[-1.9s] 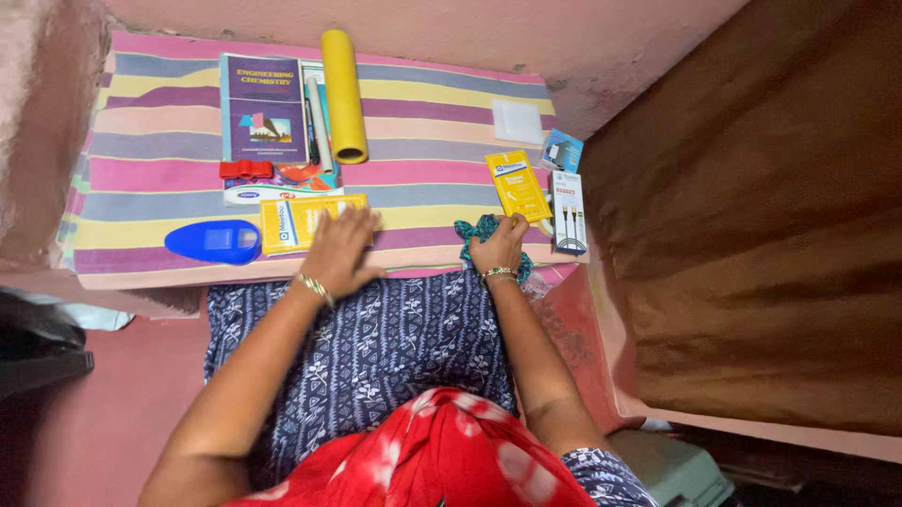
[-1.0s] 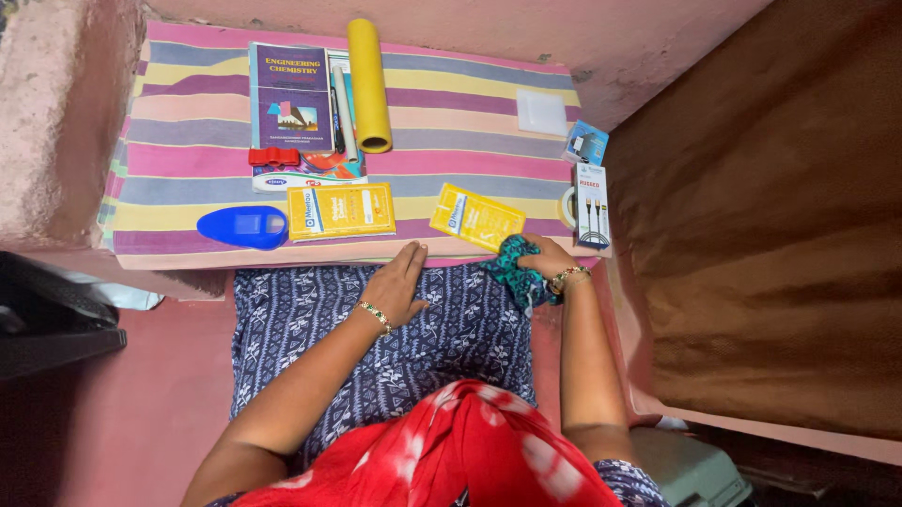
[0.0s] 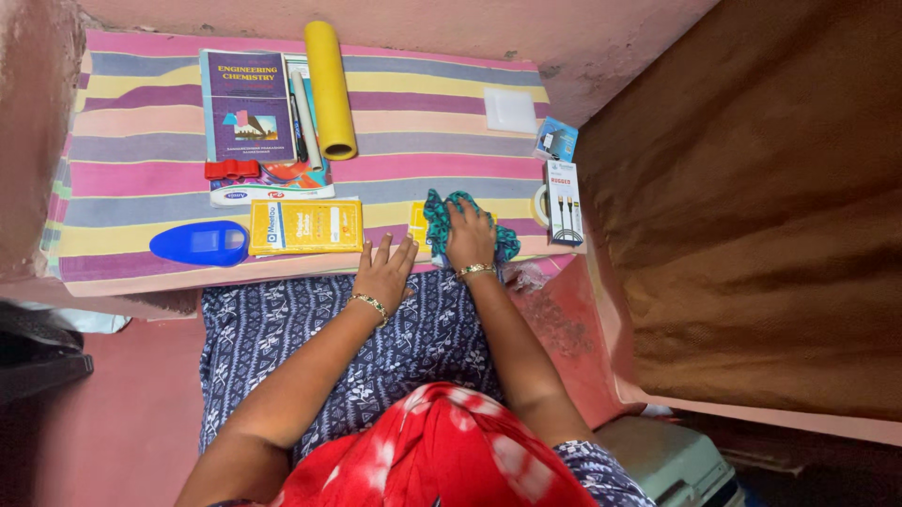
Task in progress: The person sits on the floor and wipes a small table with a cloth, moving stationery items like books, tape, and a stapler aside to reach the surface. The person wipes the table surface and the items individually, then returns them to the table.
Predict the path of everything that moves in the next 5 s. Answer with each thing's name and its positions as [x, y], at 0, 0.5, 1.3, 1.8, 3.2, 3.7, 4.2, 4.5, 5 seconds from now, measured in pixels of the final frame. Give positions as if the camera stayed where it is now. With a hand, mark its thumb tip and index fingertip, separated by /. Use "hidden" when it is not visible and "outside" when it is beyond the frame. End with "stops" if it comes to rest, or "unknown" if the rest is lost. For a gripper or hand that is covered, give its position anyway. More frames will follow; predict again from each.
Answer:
teal patterned cloth: [454, 225] [501, 239] [426, 250] [487, 224] stops
yellow flat packet: [434, 224] [454, 238] [460, 227] [440, 233] [306, 223] [309, 226] [313, 223] stops
left hand: [411, 295]/[414, 242] [427, 270]/[429, 262] [416, 287]/[416, 268] [443, 280]/[428, 243] [265, 234]/[244, 223] [342, 274]/[330, 187] [338, 262]/[362, 188] stops
right hand: [453, 230]/[451, 202] [505, 244]/[504, 220] [436, 252]/[422, 228] [488, 229]/[490, 208] [488, 222]/[496, 206] stops

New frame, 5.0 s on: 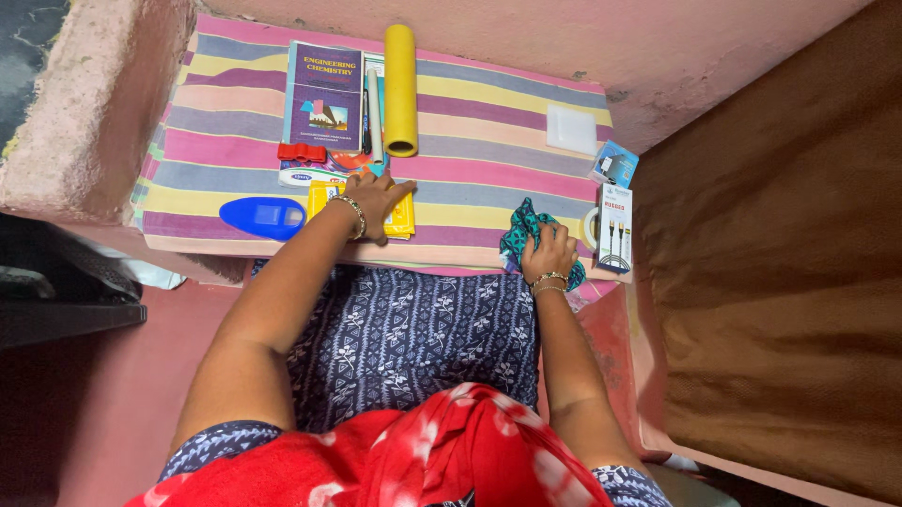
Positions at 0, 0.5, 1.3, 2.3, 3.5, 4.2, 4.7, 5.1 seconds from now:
teal patterned cloth: [530, 234] [526, 276] [565, 296] [436, 326] [419, 329] [461, 264] [387, 353] [394, 346]
white cable box: [615, 227] [615, 227] [577, 210] hidden hidden [442, 298] [429, 310] [492, 154]
left hand: [380, 250]/[415, 183] [385, 258]/[417, 182] [421, 291]/[412, 241] [444, 337]/[453, 322] [431, 328]/[429, 318] [405, 290]/[422, 289] [403, 303]/[407, 311] [393, 309]/[406, 313]
right hand: [529, 238]/[539, 225] [533, 272]/[550, 269] [568, 289]/[574, 261] [428, 344]/[420, 296] [425, 359]/[400, 296] [449, 304]/[472, 277] [479, 289]/[471, 265] [512, 183]/[521, 175]

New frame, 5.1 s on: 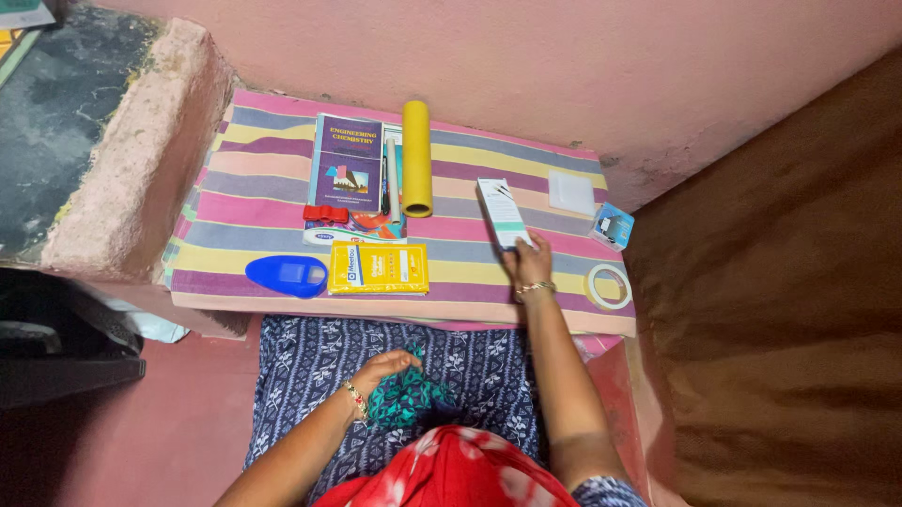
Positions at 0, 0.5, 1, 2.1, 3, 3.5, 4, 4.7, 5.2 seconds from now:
teal patterned cloth: [406, 397] [387, 394] [391, 394] [461, 355] [500, 352] [492, 348] [479, 344] [530, 283] [530, 287]
white cable box: [503, 214] [443, 150] stops
roll of masking tape: [609, 286] [609, 286] [609, 286] [609, 286] [545, 317] [490, 344] [484, 317] [452, 220] [452, 209]
left hand: [406, 360]/[417, 364] [399, 366]/[408, 366] [399, 368]/[407, 369] [442, 308]/[466, 314] [479, 355]/[490, 344] [466, 352]/[479, 349] [462, 329]/[473, 326] [459, 248]/[460, 243] [460, 236]/[461, 223]
right hand: [519, 239]/[527, 232] [449, 179]/[462, 166] [452, 224]/[470, 194] [454, 379]/[466, 333] [499, 373]/[473, 343] [481, 333]/[482, 318] [484, 327]/[485, 309] [522, 295]/[547, 288] [521, 299]/[546, 289]

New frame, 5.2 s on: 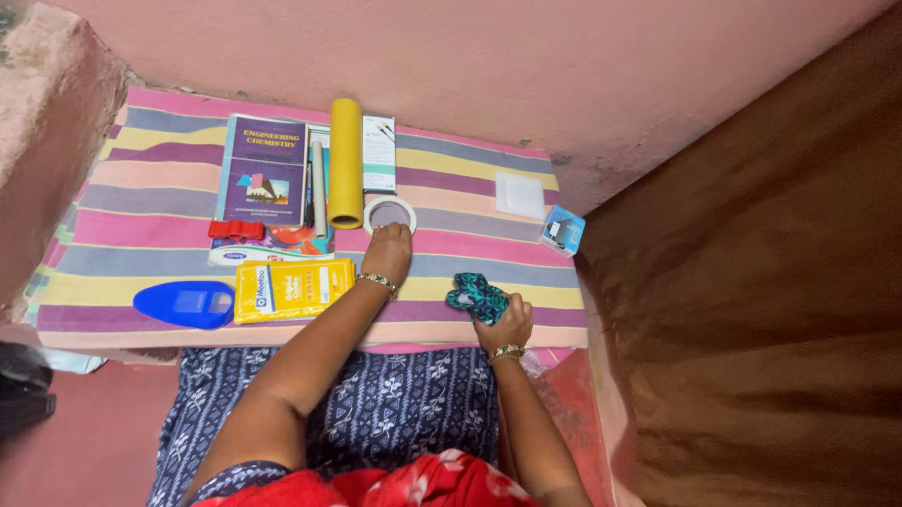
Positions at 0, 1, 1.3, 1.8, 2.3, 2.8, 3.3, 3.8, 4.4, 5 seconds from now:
teal patterned cloth: [478, 297] [474, 309] [475, 307] [514, 297] [410, 301] [433, 299] [534, 312] [526, 309] [430, 289] [512, 288]
white square pad: [519, 194] [525, 194] [513, 205] [451, 300] [437, 316] [427, 330] [437, 322] [441, 310] [416, 320] [434, 306]
left hand: [402, 245]/[404, 231] [497, 210]/[503, 203] [490, 221]/[493, 217] [424, 328]/[427, 319] [401, 381]/[398, 335] [395, 356]/[412, 324] [406, 340]/[413, 328] [417, 356]/[415, 307] [402, 387]/[410, 327] [410, 347]/[412, 332]
right hand: [469, 310]/[496, 298] [464, 322]/[494, 307] [468, 316]/[495, 303] [510, 301]/[549, 282] [391, 314]/[395, 297] [431, 320]/[436, 295] [536, 329]/[547, 293] [530, 322]/[535, 295] [430, 303]/[421, 275] [513, 302]/[518, 281]

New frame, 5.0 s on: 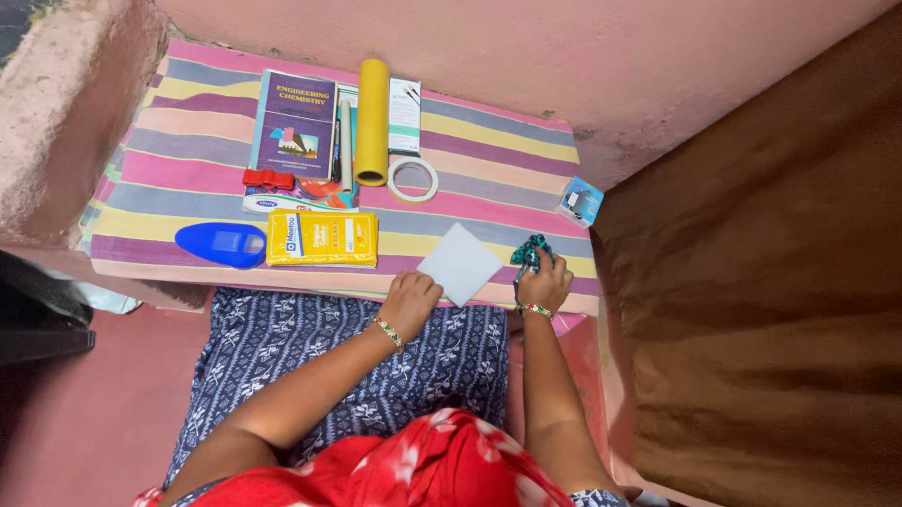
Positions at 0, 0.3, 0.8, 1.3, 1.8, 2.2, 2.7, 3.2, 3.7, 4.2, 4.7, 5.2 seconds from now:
teal patterned cloth: [531, 255] [531, 257] [529, 258] [529, 257] [528, 257] [530, 257] [530, 258] [534, 258] [556, 263] [610, 253] [524, 300] [517, 352]
white square pad: [459, 263] [468, 271] [470, 253] [424, 183] stops
small blue blister pack: [581, 201] [581, 201] [581, 201] [581, 201] [581, 201] [581, 201] [581, 201] [581, 201] [581, 201] [579, 202] [511, 262] [461, 309]
left hand: [433, 304]/[436, 290] [448, 281]/[439, 251] [455, 277]/[445, 266] [422, 203]/[416, 200] [413, 211]/[400, 203] [455, 232]/[443, 210] [464, 251]/[441, 214] [459, 252]/[436, 212] [448, 310]/[465, 262] [442, 297]/[466, 264] [455, 302]/[474, 262] [453, 309]/[439, 280]
right hand: [532, 269]/[538, 249] [533, 269]/[539, 250] [532, 272]/[537, 253] [531, 272]/[537, 253] [530, 271]/[537, 253] [531, 270]/[537, 253] [532, 270]/[538, 253] [535, 272]/[541, 254] [559, 242]/[588, 229] [562, 237]/[582, 182] [515, 306]/[509, 240] [484, 364]/[451, 318]

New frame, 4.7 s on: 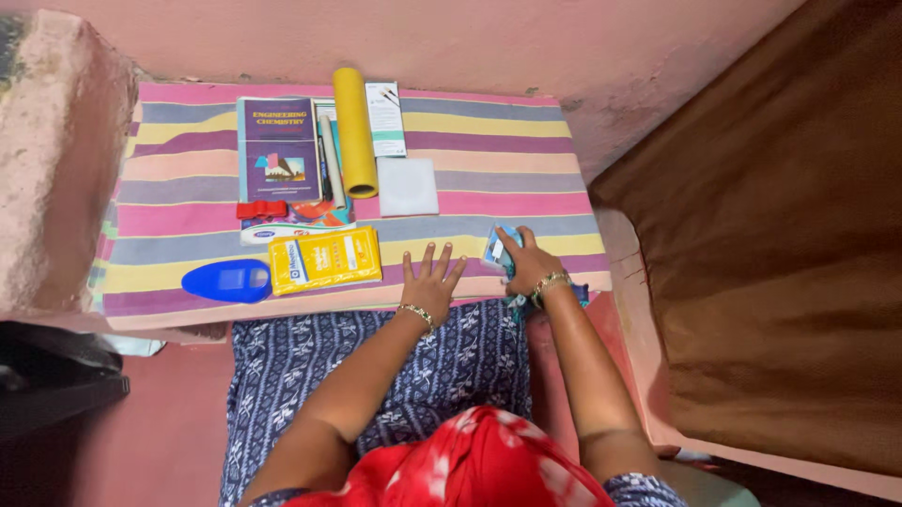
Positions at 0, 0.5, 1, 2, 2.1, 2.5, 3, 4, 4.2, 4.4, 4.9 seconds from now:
teal patterned cloth: [519, 286] [516, 341] [508, 352] [458, 326] [474, 317] [461, 345] [485, 350] [461, 340] [470, 329] [439, 339] [454, 315]
small blue blister pack: [500, 249] [457, 304] [449, 324] [439, 334] [444, 337] [446, 343] [449, 350] [416, 317] [415, 316] [413, 312] [443, 376]
left hand: [450, 298]/[463, 254] [450, 304]/[433, 276] [441, 330]/[439, 304] [442, 358]/[455, 319] [441, 363]/[455, 315] [439, 357]/[454, 304] [440, 358]/[450, 294] [411, 313]/[414, 268] [413, 317]/[403, 266] [386, 291]/[416, 267] [440, 323]/[470, 335]
right hand: [510, 293]/[495, 227] [485, 357]/[446, 317] [506, 339]/[495, 316] [459, 341]/[444, 317] [480, 326]/[471, 303] [457, 345]/[466, 327] [479, 357]/[484, 340] [472, 339]/[461, 309] [480, 332]/[472, 305] [449, 346]/[440, 328] [463, 326]/[455, 300]

